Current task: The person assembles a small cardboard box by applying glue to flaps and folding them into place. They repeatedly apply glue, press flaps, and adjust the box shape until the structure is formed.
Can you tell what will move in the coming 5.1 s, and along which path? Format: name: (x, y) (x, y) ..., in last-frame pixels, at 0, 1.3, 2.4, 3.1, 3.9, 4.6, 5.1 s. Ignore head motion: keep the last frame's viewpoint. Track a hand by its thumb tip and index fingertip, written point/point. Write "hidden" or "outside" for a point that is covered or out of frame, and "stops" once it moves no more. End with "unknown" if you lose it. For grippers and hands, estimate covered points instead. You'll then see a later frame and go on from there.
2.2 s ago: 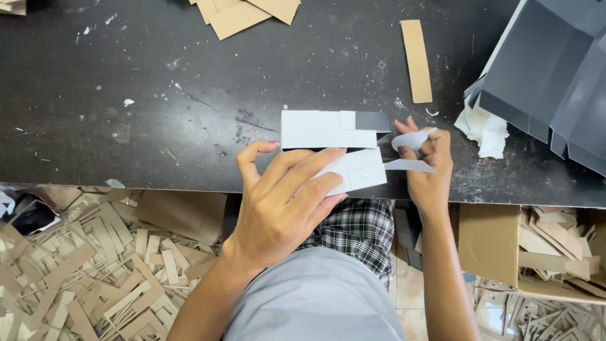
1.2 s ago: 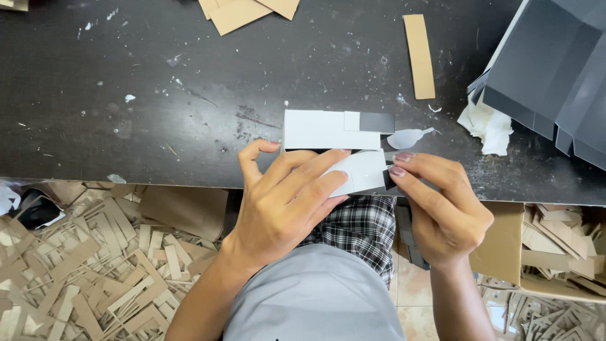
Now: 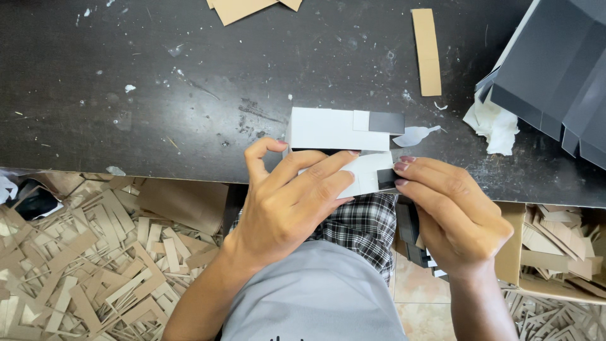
white and black cardboard box: (343, 147) (344, 145) (346, 147) (347, 152) (354, 151) (361, 150) (354, 150)
left hand: (353, 178)/(349, 178) (352, 177)/(346, 174) (356, 180)/(348, 179) (353, 181)/(349, 192) (358, 179)/(359, 188) (362, 175)/(361, 190) (358, 176)/(359, 185)
right hand: (412, 185)/(400, 186) (394, 187)/(411, 184) (396, 192)/(402, 183) (408, 194)/(395, 185) (397, 201)/(403, 190) (406, 201)/(401, 192) (405, 200)/(397, 190)

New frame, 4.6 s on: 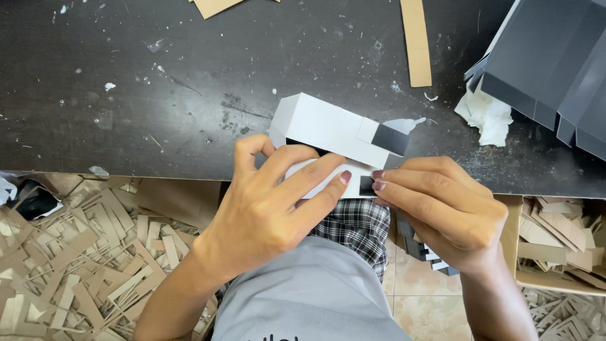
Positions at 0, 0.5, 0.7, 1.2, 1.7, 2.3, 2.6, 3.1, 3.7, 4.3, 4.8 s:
white and black cardboard box: (334, 145) (328, 144) (328, 143) (325, 144) (322, 138) (304, 131) (300, 143) (285, 153) (288, 149) (285, 139) (285, 132)
crumpled white tissue: (486, 115) (486, 115) (486, 115) (486, 115) (486, 115) (486, 115) (476, 108) (498, 171) (384, 191) (378, 209) (382, 222)
left hand: (334, 171)/(335, 186) (331, 172)/(333, 181) (331, 169)/(333, 179) (325, 170)/(330, 178) (322, 164)/(320, 171) (299, 158)/(307, 165) (279, 178)/(284, 176) (249, 191)/(213, 160) (263, 184)/(237, 156) (272, 178)/(257, 161) (272, 161)/(275, 172)
right hand: (383, 196)/(379, 187) (381, 196)/(373, 186) (384, 195)/(371, 185) (368, 196)/(384, 177) (384, 192)/(400, 172) (479, 137)/(502, 118) (479, 122)/(494, 117) (504, 170)/(512, 183) (371, 191)/(380, 181) (357, 204)/(369, 193) (361, 212)/(376, 205)

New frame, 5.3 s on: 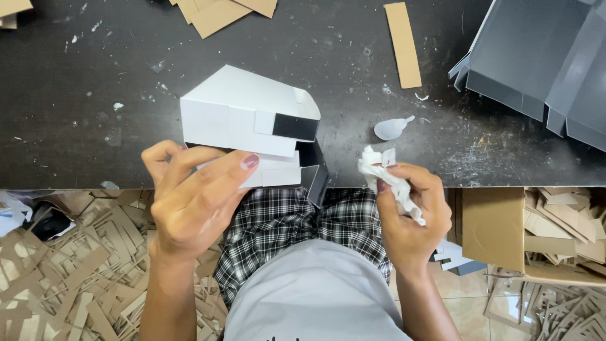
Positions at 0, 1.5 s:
crumpled white tissue: (387, 178) (301, 236)
left hand: (247, 152)/(251, 162) (246, 174)/(245, 163)
right hand: (387, 180)/(395, 172) (305, 252)/(291, 240)

